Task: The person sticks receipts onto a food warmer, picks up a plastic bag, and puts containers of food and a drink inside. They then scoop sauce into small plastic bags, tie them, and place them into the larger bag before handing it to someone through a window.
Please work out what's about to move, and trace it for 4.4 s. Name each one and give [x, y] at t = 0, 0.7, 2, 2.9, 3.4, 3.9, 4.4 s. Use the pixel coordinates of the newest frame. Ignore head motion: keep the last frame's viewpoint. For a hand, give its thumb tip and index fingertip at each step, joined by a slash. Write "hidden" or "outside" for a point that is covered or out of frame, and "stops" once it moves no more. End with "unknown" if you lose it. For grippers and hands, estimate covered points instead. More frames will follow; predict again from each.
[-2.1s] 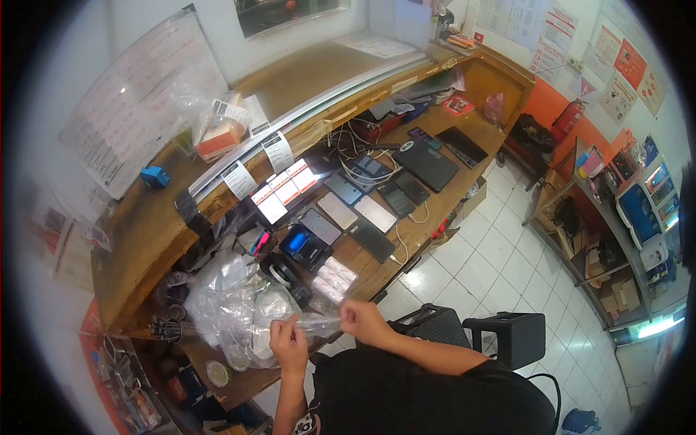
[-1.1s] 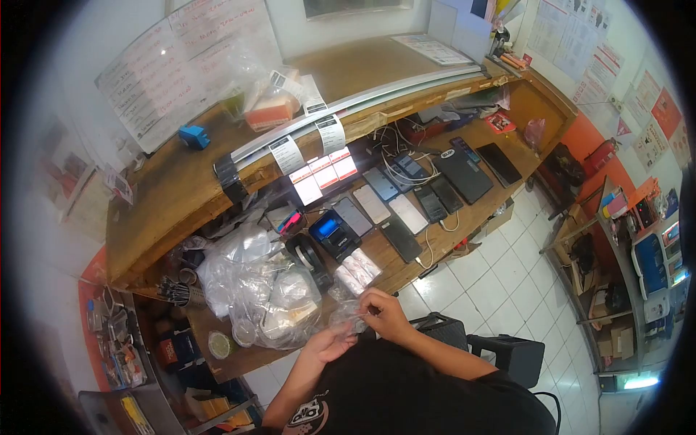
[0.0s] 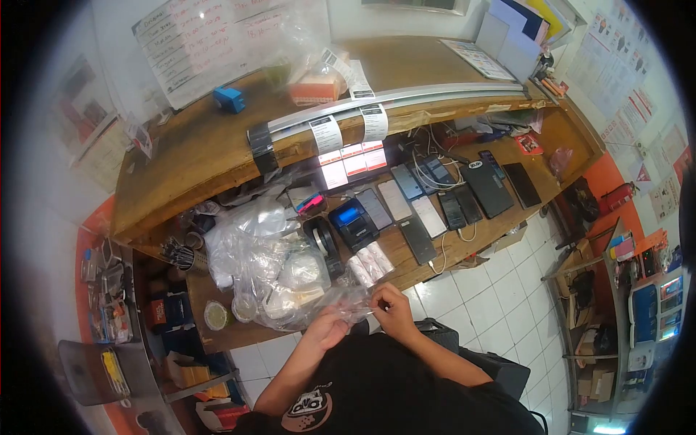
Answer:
small clear plastic bag: [349, 304] [320, 321] [242, 410] [429, 379] [479, 374] [487, 380] [457, 374]
left hand: [345, 311]/[350, 300] [318, 323]/[316, 318] [253, 411]/[258, 408] [395, 382]/[393, 390] [463, 373]/[462, 379] [477, 381]/[477, 382] [438, 379]/[437, 385]
right hand: [374, 306]/[375, 304] [332, 322]/[334, 320] [257, 419]/[254, 419] [458, 369]/[464, 366] [497, 366]/[498, 371] [499, 370]/[501, 375] [471, 360]/[478, 366]

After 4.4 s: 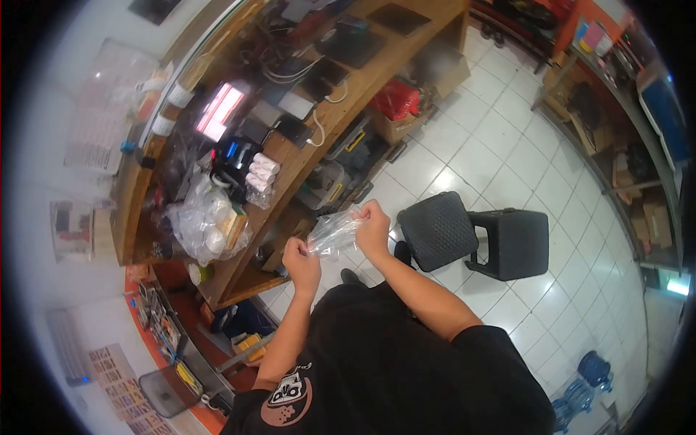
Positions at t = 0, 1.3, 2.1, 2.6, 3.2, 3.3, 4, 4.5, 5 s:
small clear plastic bag: [334, 234] [188, 310] [195, 309] [192, 304] [193, 322] [197, 324] [199, 315] [167, 305] [169, 296]
sealed cup of yellow drink: [202, 255] [202, 255] [183, 262] [182, 280] [186, 266] [192, 269] stops
left hand: [313, 244]/[307, 251] [187, 318]/[183, 317] [194, 317]/[191, 314] [188, 301]/[187, 304] [190, 322]/[188, 325] [194, 324]/[192, 327] [195, 315]/[194, 317] [168, 315]/[161, 313] [169, 304]/[171, 291]
right hand: [349, 213]/[362, 217] [195, 285]/[188, 272] [188, 271]/[175, 257] [172, 279]/[185, 277] [184, 279]/[180, 262] [191, 279]/[182, 264] [192, 281]/[182, 269] [165, 293]/[172, 304] [160, 284]/[161, 283]

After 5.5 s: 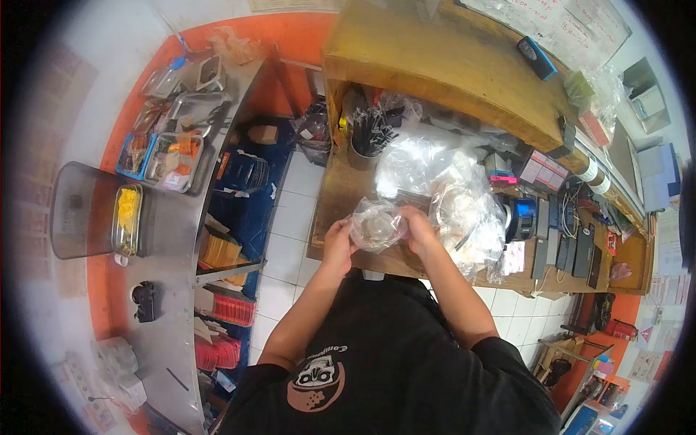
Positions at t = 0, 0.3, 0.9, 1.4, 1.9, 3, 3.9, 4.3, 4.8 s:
small clear plastic bag: [377, 224] [376, 222] [376, 223] [381, 227] [379, 225] [379, 237] [394, 222] [404, 220] [411, 219]
sealed cup of yellow drink: [377, 226] [377, 226] [377, 226] [377, 226] [377, 226] [384, 253] [390, 240] hidden hidden
sealed cup of green drink: hidden hidden hidden hidden hidden [375, 224] [394, 227] [405, 226] [408, 228]
left hand: [351, 220]/[354, 220] [351, 220]/[354, 222] [356, 232]/[356, 231] [362, 239]/[357, 227] [361, 240]/[358, 238] [369, 217]/[370, 211] [394, 245]/[387, 220] [387, 225]/[384, 221] [399, 214]/[401, 209]
right hand: [397, 209]/[395, 210] [393, 211]/[391, 211] [380, 216]/[378, 210] [389, 223]/[386, 223] [393, 229]/[392, 218] [385, 215]/[376, 212] [402, 233]/[401, 211] [426, 209]/[424, 212] [438, 204]/[434, 205]

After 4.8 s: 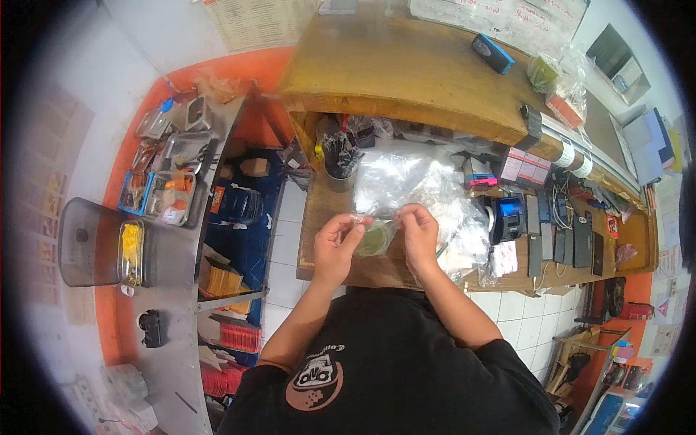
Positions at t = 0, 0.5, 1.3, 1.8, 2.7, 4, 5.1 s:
small clear plastic bag: [375, 231] [378, 222] [368, 228] [370, 227] [383, 219] [372, 224] [370, 209]
sealed cup of green drink: [373, 239] [376, 235] [366, 244] [380, 234] [386, 223] [380, 227] [380, 227]
left hand: [360, 227]/[361, 222] [365, 225]/[366, 206] [370, 248]/[360, 216] [377, 229]/[376, 213] [381, 225]/[379, 219] [372, 219]/[368, 216] [363, 232]/[371, 225]
right hand: [402, 214]/[398, 215] [401, 211]/[397, 206] [355, 227]/[354, 221] [423, 176]/[421, 164] [475, 170]/[479, 167] [373, 205]/[372, 187] [373, 209]/[364, 198]

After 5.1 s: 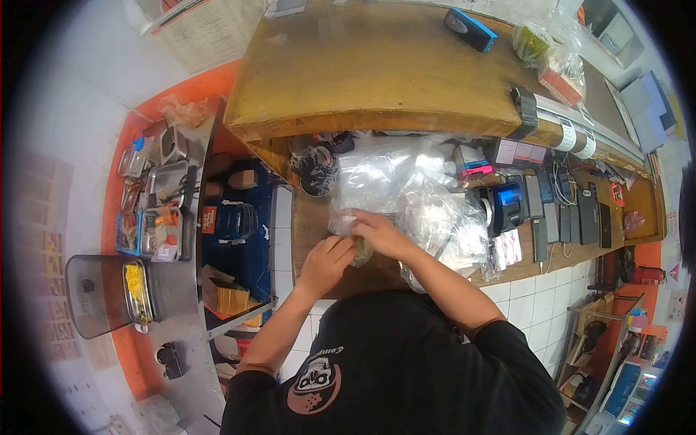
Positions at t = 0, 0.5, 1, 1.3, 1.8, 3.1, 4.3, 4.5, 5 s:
large clear bag of food containers: [444, 229] [444, 229] [444, 229] [444, 229] [444, 229] [439, 245] [465, 245] [464, 244] [463, 232]
left hand: [347, 257]/[354, 249] [352, 245]/[355, 238] [352, 246]/[354, 237] [353, 245]/[354, 238] [356, 247]/[354, 243] [369, 264]/[367, 259] [461, 236]/[453, 235] [469, 236]/[447, 214] [459, 236]/[442, 212]
right hand: [354, 229]/[345, 217] [366, 232]/[359, 212] [365, 232]/[360, 215] [363, 234]/[359, 218] [363, 240]/[358, 229] [443, 210]/[448, 210] [469, 252]/[454, 222] [455, 240]/[443, 216] [464, 262]/[448, 231]

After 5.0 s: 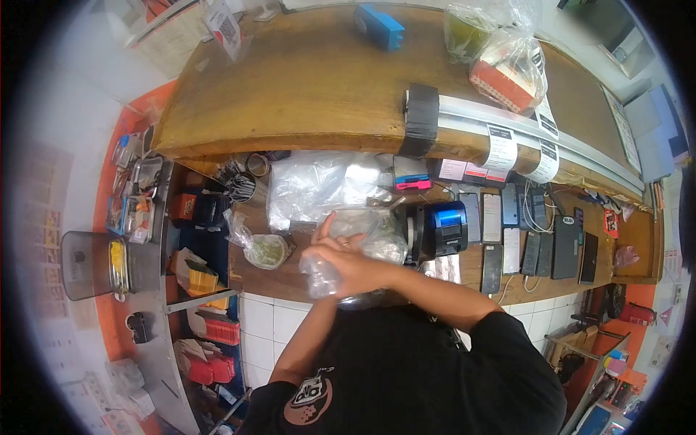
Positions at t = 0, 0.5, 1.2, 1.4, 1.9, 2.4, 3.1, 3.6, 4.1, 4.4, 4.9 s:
left hand: [364, 256]/[345, 229] [360, 252]/[358, 241] [353, 250]/[354, 242] [350, 253]/[348, 243] [355, 249]/[350, 245] [346, 243]/[340, 234] [340, 273]/[345, 264] [343, 267]/[350, 260] [342, 250]/[342, 246] stops
right hand: [339, 287]/[318, 253] [407, 162]/[414, 153] [415, 164]/[416, 160] [407, 171]/[405, 167] [354, 212]/[351, 209] [353, 254]/[335, 234] [336, 235]/[339, 239] [333, 232]/[340, 238] [355, 241]/[349, 223] [357, 240]/[354, 224] [354, 241]/[353, 229]

